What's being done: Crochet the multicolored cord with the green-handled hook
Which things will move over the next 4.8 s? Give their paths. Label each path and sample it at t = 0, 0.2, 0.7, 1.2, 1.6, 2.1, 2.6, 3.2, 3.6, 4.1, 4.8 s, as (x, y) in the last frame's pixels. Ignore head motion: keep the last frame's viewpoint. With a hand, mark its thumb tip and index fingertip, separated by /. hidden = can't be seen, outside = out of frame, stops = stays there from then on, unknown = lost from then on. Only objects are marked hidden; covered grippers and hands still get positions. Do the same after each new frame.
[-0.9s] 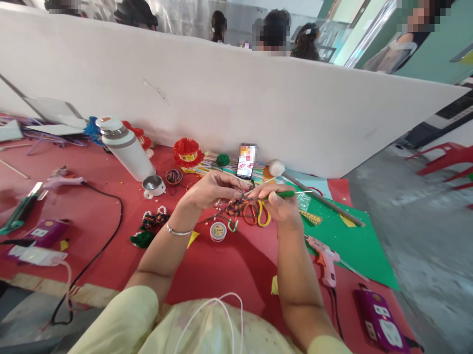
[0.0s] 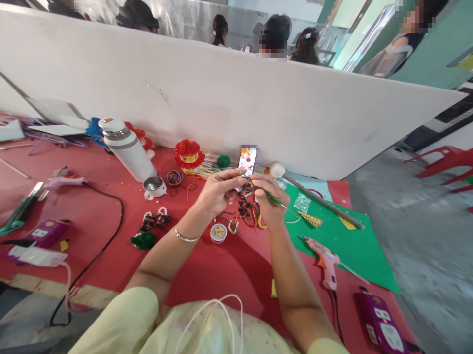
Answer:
green-handled crochet hook: (271, 197) (272, 196) (275, 198) (283, 199) (270, 196) (274, 197) (281, 201) (282, 204) (273, 196) (284, 188) (281, 187)
multicolored crocheted cord: (243, 202) (240, 201) (239, 200) (236, 205) (240, 201) (238, 204) (235, 207) (230, 209) (245, 203) (250, 194) (251, 196)
left hand: (248, 181)/(245, 173) (246, 182)/(243, 175) (243, 184)/(239, 178) (243, 193)/(242, 187) (250, 184)/(247, 172) (245, 184)/(243, 180) (242, 189)/(242, 184) (238, 195)/(239, 192) (255, 189)/(252, 188) (212, 161)/(219, 171) (255, 190)/(247, 170)
right hand: (253, 192)/(252, 184) (254, 195)/(253, 185) (256, 199)/(252, 190) (265, 200)/(258, 197) (251, 192)/(248, 184) (254, 195)/(253, 185) (257, 201)/(253, 191) (258, 205)/(254, 199) (254, 189)/(254, 182) (273, 179)/(270, 177) (269, 179)/(265, 178)

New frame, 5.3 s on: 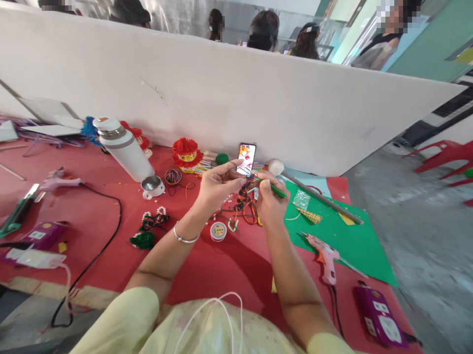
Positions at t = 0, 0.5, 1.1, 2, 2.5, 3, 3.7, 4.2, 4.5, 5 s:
green-handled crochet hook: (275, 189) (272, 196) (278, 189) (266, 198) (260, 208) (273, 200) (265, 196) (271, 194) (276, 196) (281, 196)
multicolored crocheted cord: (245, 196) (246, 195) (237, 197) (238, 192) (239, 197) (233, 195) (238, 192) (232, 196) (231, 200) (229, 202)
left hand: (246, 181)/(243, 161) (249, 184)/(247, 165) (244, 185)/(246, 178) (241, 180)/(242, 171) (241, 178)/(242, 166) (239, 187)/(240, 178) (247, 180)/(243, 167) (242, 179)/(241, 169) (238, 182)/(240, 174) (240, 188)/(244, 180)
right hand: (261, 180)/(257, 177) (255, 186)/(253, 180) (263, 187)/(258, 188) (248, 192)/(243, 186) (241, 194)/(240, 188) (252, 197)/(246, 194) (247, 189)/(244, 181) (252, 193)/(249, 183) (252, 196)/(249, 188) (259, 195)/(253, 192)

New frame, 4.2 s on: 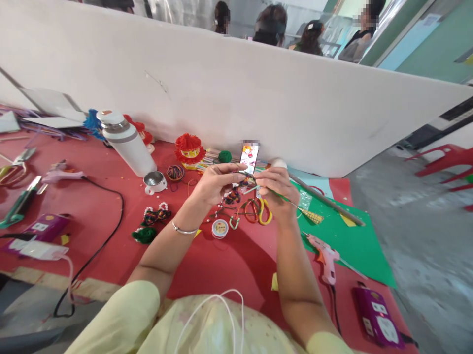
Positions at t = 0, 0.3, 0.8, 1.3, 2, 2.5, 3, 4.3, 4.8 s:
green-handled crochet hook: (276, 193) (282, 196) (287, 195) (263, 206) (280, 197) (282, 193) (262, 189) (256, 169) (267, 181)
multicolored crocheted cord: (236, 194) (235, 198) (234, 200) (243, 191) (233, 200) (236, 203) (229, 201) (228, 190) (232, 191)
left hand: (246, 177)/(246, 167) (243, 180)/(245, 172) (245, 186)/(249, 178) (249, 177)/(248, 166) (241, 182)/(243, 176) (248, 191)/(250, 185) (242, 175)/(236, 179) (241, 166)/(238, 172) (248, 170)/(241, 178)
right hand: (257, 192)/(254, 181) (257, 195)/(254, 186) (264, 194)/(258, 191) (249, 187)/(248, 181) (256, 196)/(253, 188) (266, 193)/(256, 191) (253, 186)/(257, 166) (234, 177)/(238, 170) (254, 173)/(249, 179)

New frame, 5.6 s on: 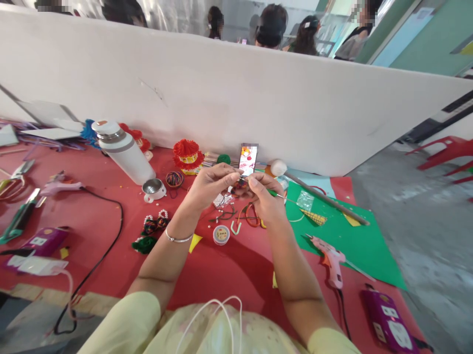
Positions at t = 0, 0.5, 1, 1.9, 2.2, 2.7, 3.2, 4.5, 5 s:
multicolored crocheted cord: (238, 186) (245, 188) (244, 186) (236, 192) (241, 189) (240, 187) (240, 187) (235, 192) (234, 197)
left hand: (240, 173)/(243, 178) (239, 173)/(236, 156) (240, 177)/(234, 152) (240, 175)/(235, 151) (240, 178)/(231, 147) (235, 174)/(229, 149) (235, 175)/(230, 153) (234, 177)/(233, 157) (234, 182)/(239, 163)
right hand: (248, 178)/(247, 181) (254, 177)/(255, 175) (250, 179)/(252, 175) (246, 181)/(244, 181) (251, 176)/(245, 182) (252, 176)/(244, 184) (251, 177)/(244, 183) (252, 176)/(245, 184) (255, 176)/(249, 183)

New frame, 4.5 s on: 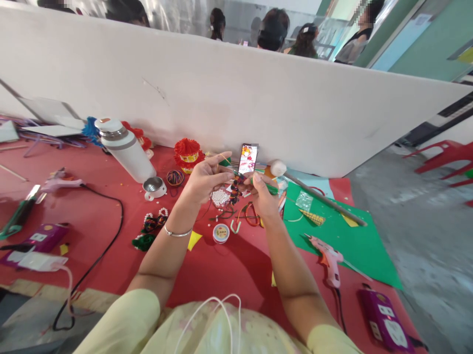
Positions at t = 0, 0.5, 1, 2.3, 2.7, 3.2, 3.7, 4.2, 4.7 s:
green-handled crochet hook: (268, 187) (268, 183) (269, 186) (263, 198) (261, 197) (265, 188) (267, 199) (260, 198) (265, 197)
multicolored crocheted cord: (236, 190) (235, 195) (237, 195) (239, 190) (237, 192) (238, 201) (240, 195) (241, 186) (237, 194)
left hand: (235, 176)/(234, 156) (235, 180)/(240, 162) (237, 182)/(241, 160) (235, 183)/(233, 153) (235, 181)/(238, 161) (241, 185)/(246, 169) (246, 183)/(244, 161) (244, 176)/(240, 158) (245, 182)/(243, 162)
right hand: (253, 175)/(245, 182) (256, 175)/(250, 182) (255, 175)/(248, 180) (246, 185)/(240, 190) (243, 191)/(239, 187) (261, 179)/(249, 191) (254, 184)/(245, 190) (250, 182)/(243, 192) (260, 191)/(244, 192)

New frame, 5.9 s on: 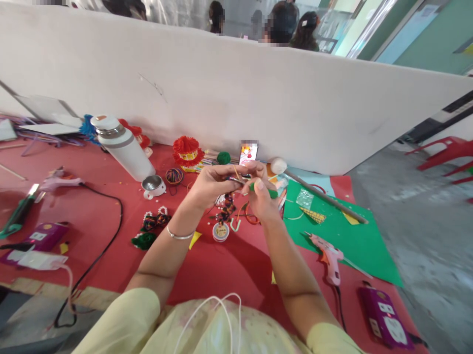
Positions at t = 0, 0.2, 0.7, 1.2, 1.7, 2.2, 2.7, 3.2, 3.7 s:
multicolored crocheted cord: (228, 204) (237, 192) (238, 200) (242, 188) (240, 187) (241, 185) (242, 186) (240, 197) (240, 200)
left hand: (239, 186)/(246, 171) (249, 183)/(249, 168) (247, 172)/(247, 174) (247, 173)/(250, 169) (245, 179)/(245, 160) (239, 174)/(243, 162) (242, 179)/(243, 161) (238, 179)/(240, 173) (235, 184)/(241, 178)
right hand: (256, 182)/(242, 193) (260, 175)/(245, 183) (260, 170)/(251, 184) (259, 169)/(245, 182) (262, 170)/(249, 180) (258, 174)/(246, 184) (254, 178)/(245, 181) (258, 174)/(249, 185) (254, 182)/(247, 191)

